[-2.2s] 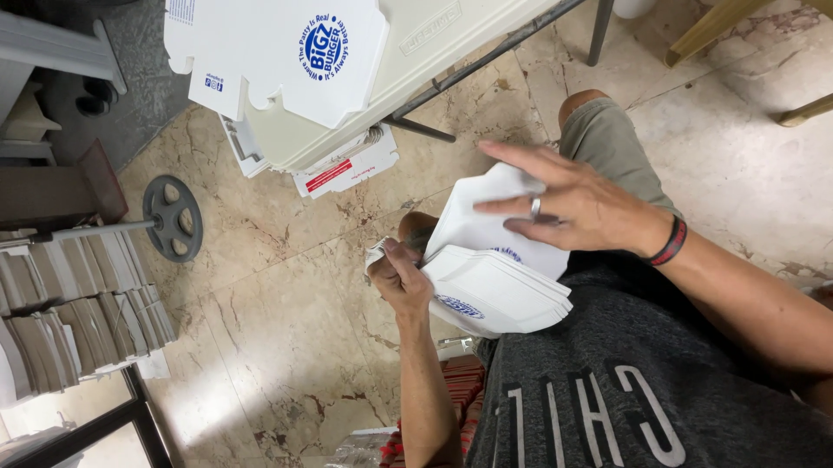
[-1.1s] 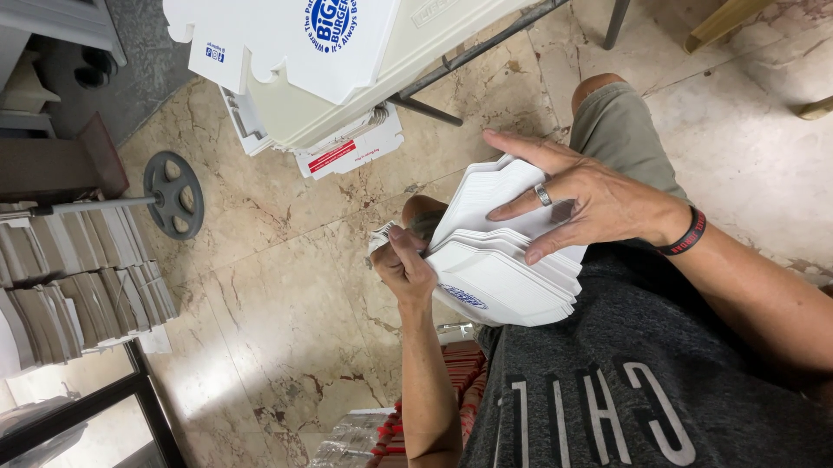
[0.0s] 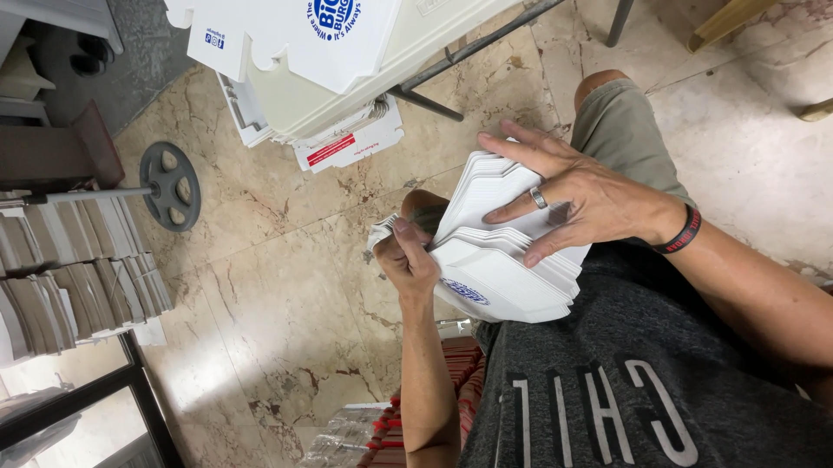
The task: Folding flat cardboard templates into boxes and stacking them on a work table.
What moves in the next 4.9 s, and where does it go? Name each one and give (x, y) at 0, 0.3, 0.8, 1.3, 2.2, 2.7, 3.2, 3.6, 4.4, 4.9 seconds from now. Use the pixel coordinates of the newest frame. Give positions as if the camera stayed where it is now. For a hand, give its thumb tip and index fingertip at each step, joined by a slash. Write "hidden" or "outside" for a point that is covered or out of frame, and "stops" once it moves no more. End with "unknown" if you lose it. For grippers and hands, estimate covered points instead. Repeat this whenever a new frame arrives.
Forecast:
right hand: (530, 263)/(493, 225) (517, 229)/(479, 225) (526, 275)/(487, 231) (513, 238)/(475, 234) (526, 276)/(488, 236) (503, 238)/(472, 239) (516, 281)/(482, 241) (503, 241)/(470, 229) (515, 282)/(480, 244) (497, 247)/(463, 248)

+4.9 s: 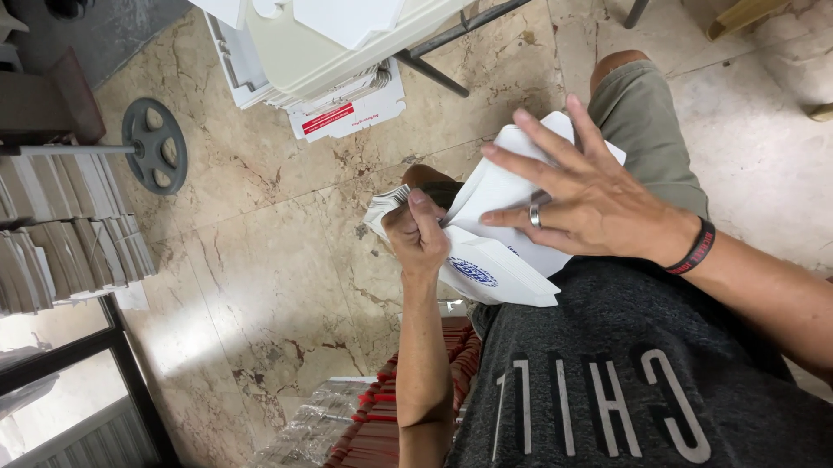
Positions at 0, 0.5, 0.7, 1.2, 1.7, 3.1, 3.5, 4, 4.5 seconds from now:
stack of white burger box templates: (492, 234) (491, 231) (493, 230) (489, 232) (490, 231) (487, 235) (488, 236) (522, 207) (512, 204)
left hand: (417, 195)/(447, 223) (420, 195)/(449, 222) (421, 194)/(450, 221) (421, 194)/(449, 223) (426, 194)/(452, 224) (427, 195)/(454, 225) (427, 195)/(454, 227) (566, 73)/(559, 101) (502, 127)/(499, 89)
right hand: (512, 224)/(479, 222) (520, 266)/(492, 223) (523, 265)/(493, 223) (507, 237)/(479, 231) (516, 268)/(488, 231) (515, 271)/(484, 233) (513, 262)/(485, 233) (584, 189)/(569, 167) (640, 181)/(611, 168)

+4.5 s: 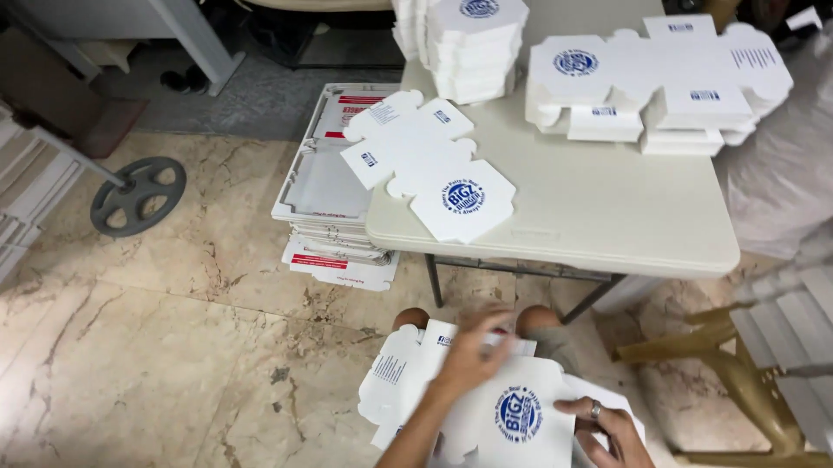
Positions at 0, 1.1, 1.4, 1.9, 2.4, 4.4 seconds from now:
stack of white burger box templates: (482, 403) (488, 375) (501, 397) (508, 398) (507, 394) (668, 227)
stack of white burger box templates: (427, 162) (427, 162) (427, 162) (427, 162) (427, 162) (429, 182)
left hand: (505, 338)/(512, 314) (334, 181)/(296, 169) (413, 368)/(380, 355) (424, 349)/(386, 324) (428, 349)/(431, 348) (390, 109)/(372, 100)
right hand: (578, 430)/(560, 409) (611, 285)/(628, 290) (616, 388)/(633, 406) (591, 428)/(602, 402) (602, 388)/(609, 376) (677, 289)/(705, 261)

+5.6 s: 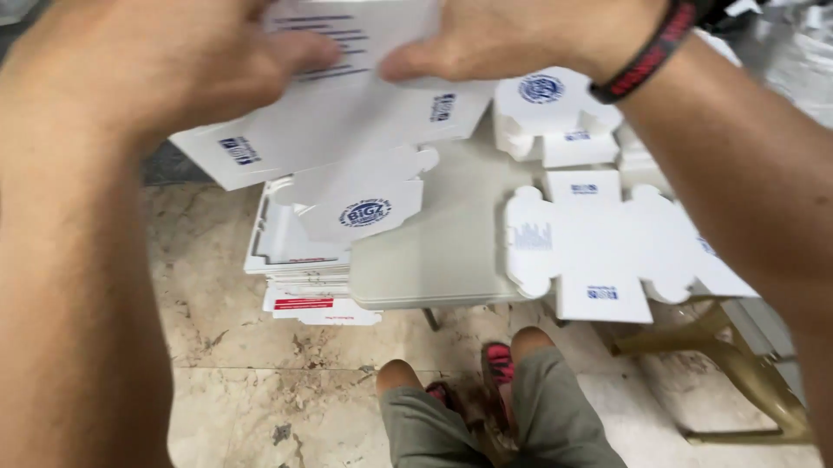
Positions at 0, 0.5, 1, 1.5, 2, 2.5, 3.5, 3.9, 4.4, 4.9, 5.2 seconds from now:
stack of white burger box templates: (351, 137) (304, 186) (362, 226) (373, 209) (415, 383) (459, 459) outside outside outside outside outside
left hand: (334, 53)/(300, 17) (135, 240)/(76, 208) (276, 276)/(250, 248) (300, 244)/(269, 225) (256, 437)/(254, 383) outside/(358, 457) (452, 446)/outside (450, 466)/outside outside outside outside
right hand: (383, 64)/(389, 34) (523, 205)/(516, 160) (493, 189)/(502, 131) (490, 169)/(495, 138) (554, 288)/(544, 223) (512, 405)/(536, 416) outside/(545, 446) outside outside outside outside

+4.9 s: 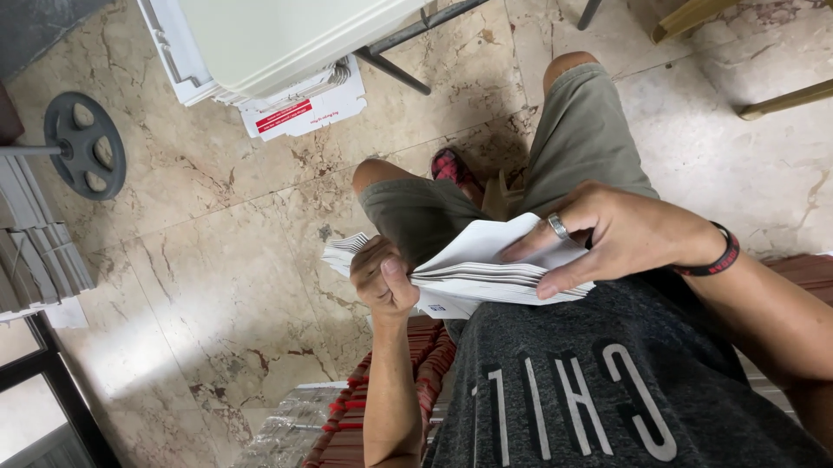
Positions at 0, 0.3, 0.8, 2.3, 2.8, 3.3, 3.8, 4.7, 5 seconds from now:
left hand: (390, 257)/(397, 282) (389, 256)/(399, 282) (395, 253)/(403, 278) (401, 251)/(409, 275) (400, 253)/(409, 275) (401, 249)/(409, 274) (402, 249)/(410, 274) (404, 245)/(409, 272) (408, 246)/(412, 272)
right hand: (542, 296)/(502, 259) (544, 290)/(503, 256) (540, 297)/(499, 261) (537, 293)/(498, 256) (534, 283)/(496, 254) (528, 309)/(495, 251) (524, 283)/(492, 244) (518, 284)/(486, 245) (505, 243)/(482, 204)

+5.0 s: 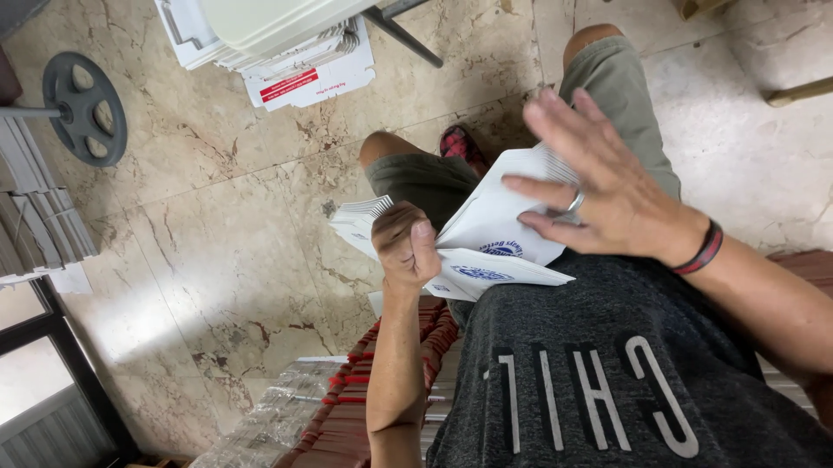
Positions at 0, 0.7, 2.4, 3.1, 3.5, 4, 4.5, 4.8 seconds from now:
stack of white burger box templates: (475, 241) (476, 224) (415, 93) (481, 207) (478, 223) (547, 135) outside outside
left hand: (419, 223)/(421, 250) (524, 210)/(528, 164) unknown
right hand: (520, 224)/(500, 180) (534, 179)/(565, 148) unknown

